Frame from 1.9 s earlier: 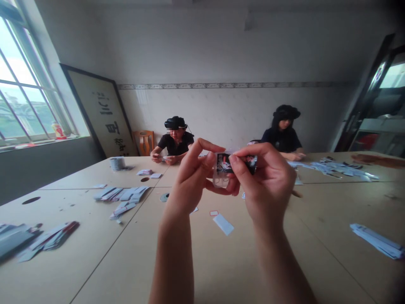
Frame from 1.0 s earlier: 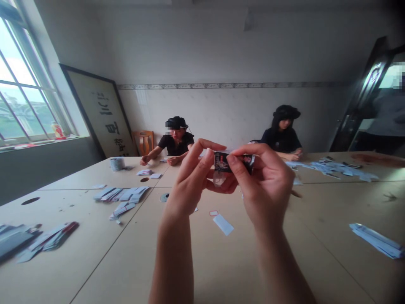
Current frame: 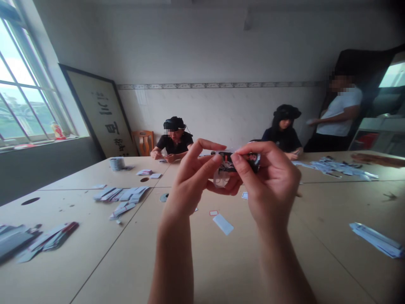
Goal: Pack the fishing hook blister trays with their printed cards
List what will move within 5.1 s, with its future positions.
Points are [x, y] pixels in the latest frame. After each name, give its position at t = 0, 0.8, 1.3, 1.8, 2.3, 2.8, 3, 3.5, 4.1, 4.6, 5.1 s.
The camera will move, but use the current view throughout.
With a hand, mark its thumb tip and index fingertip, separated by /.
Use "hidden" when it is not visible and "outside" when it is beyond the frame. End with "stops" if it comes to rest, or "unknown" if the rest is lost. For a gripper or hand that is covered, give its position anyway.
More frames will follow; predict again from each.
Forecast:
left hand: [223, 155]/[224, 151] [222, 155]/[224, 153] [222, 153]/[222, 153] [222, 152]/[221, 155] [223, 153]/[222, 155] [224, 152]/[223, 155] [225, 153]/[222, 155] [221, 152]/[221, 153] [217, 154]/[217, 155] [213, 152]/[218, 156] [220, 157]/[220, 155]
right hand: [236, 156]/[238, 158] [237, 155]/[238, 159] [236, 156]/[237, 160] [235, 156]/[236, 160] [236, 155]/[238, 158] [236, 156]/[238, 158] [236, 156]/[237, 157] [234, 156]/[236, 157] [232, 166]/[232, 163] [234, 157]/[236, 158] [236, 156]/[236, 158]

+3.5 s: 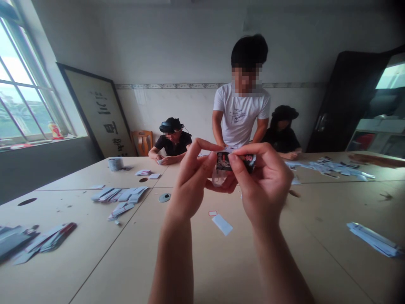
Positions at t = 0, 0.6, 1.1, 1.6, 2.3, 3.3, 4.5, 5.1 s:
right hand: [233, 157]/[235, 158] [230, 166]/[230, 164] [233, 158]/[235, 159] [234, 157]/[234, 159] [236, 159]/[234, 158] [234, 157]/[235, 159] stops

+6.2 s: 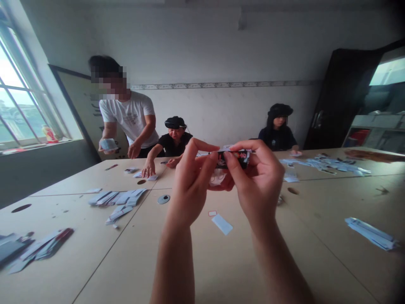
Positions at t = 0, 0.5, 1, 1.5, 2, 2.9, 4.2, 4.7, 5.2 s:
black printed card: [233, 160] [232, 159] [231, 160] [232, 159] [228, 155] [221, 156] [225, 157] [227, 158] [228, 158]
left hand: [220, 153]/[216, 156] [219, 153]/[215, 156] [220, 154]/[215, 156] [222, 154]/[217, 157] [216, 151]/[211, 155] [206, 150]/[203, 151] [210, 150]/[206, 153] [214, 152]/[210, 154] [214, 153]/[212, 154]
right hand: [227, 153]/[230, 154] [226, 155]/[238, 144] [225, 156]/[234, 148] [227, 160]/[232, 144] [232, 154]/[247, 150] [234, 157]/[235, 161] [242, 152]/[243, 159] [241, 150]/[244, 161] [240, 150]/[246, 158]

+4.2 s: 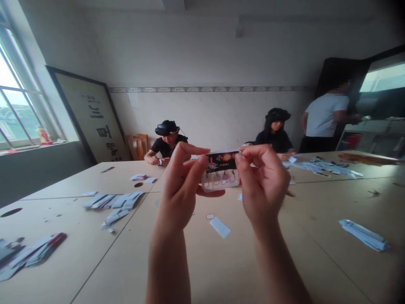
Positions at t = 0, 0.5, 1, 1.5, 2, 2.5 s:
clear fishing hook blister tray: [221, 173] [222, 174] [223, 175] [222, 175] [224, 173] [214, 166]
black printed card: [223, 161] [225, 162] [226, 162] [224, 162] [224, 163] [215, 154]
left hand: [209, 154]/[205, 157] [212, 157]/[209, 158] [213, 157]/[210, 158] [210, 154]/[206, 157] [229, 166]/[212, 158] [211, 160]/[201, 149]
right hand: [239, 156]/[240, 163] [238, 154]/[242, 164] [238, 154]/[243, 162] [239, 157]/[251, 159] [232, 152]/[236, 157] [230, 161]/[233, 153]

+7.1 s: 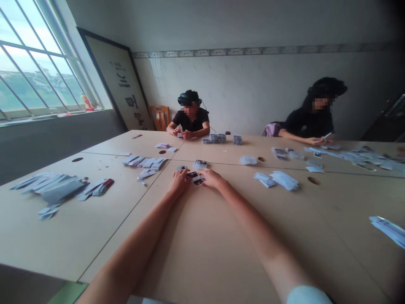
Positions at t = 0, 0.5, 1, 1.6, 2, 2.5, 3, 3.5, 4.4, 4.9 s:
black printed card with white backing: [199, 180] [206, 186] [206, 185] [204, 182] [204, 182] [205, 176] [203, 174] [201, 164] [229, 150] [230, 160]
left hand: [192, 177]/[190, 171] [193, 174]/[191, 170] [200, 180]/[199, 175] [203, 184]/[201, 180] [204, 183]/[202, 180] [203, 178]/[202, 175] [202, 174]/[200, 174] [202, 164]/[199, 166] [222, 151]/[222, 157] [227, 161]/[220, 166]
right hand: [198, 181]/[198, 177] [204, 184]/[204, 180] [203, 183]/[204, 182] [206, 183]/[207, 181] [204, 181]/[205, 181] [203, 171]/[202, 173] [200, 168]/[200, 169] [199, 159]/[201, 162] [231, 145]/[236, 148] [228, 150]/[236, 159]

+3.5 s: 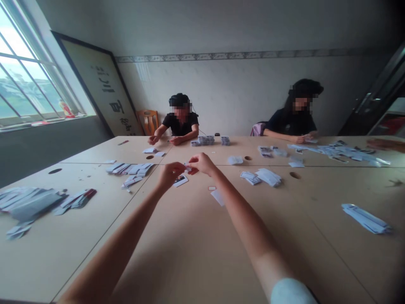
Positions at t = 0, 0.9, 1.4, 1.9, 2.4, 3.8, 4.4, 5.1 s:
black printed card with white backing: [188, 168] [205, 153] [200, 163] [198, 159] [202, 163] [201, 158] [197, 155] [198, 156]
left hand: [188, 167]/[186, 170] [198, 155]/[199, 160] [198, 164]/[192, 169] [200, 168]/[187, 173] [207, 172]/[193, 176] [197, 161]/[193, 168] [196, 158]/[193, 165] [190, 155]/[192, 159]
right hand: [185, 163]/[187, 166] [205, 148]/[210, 151] [197, 154]/[206, 162] [192, 177]/[196, 168] [198, 170]/[201, 168] [197, 155]/[212, 161] [193, 157]/[198, 162] [193, 154]/[203, 162]

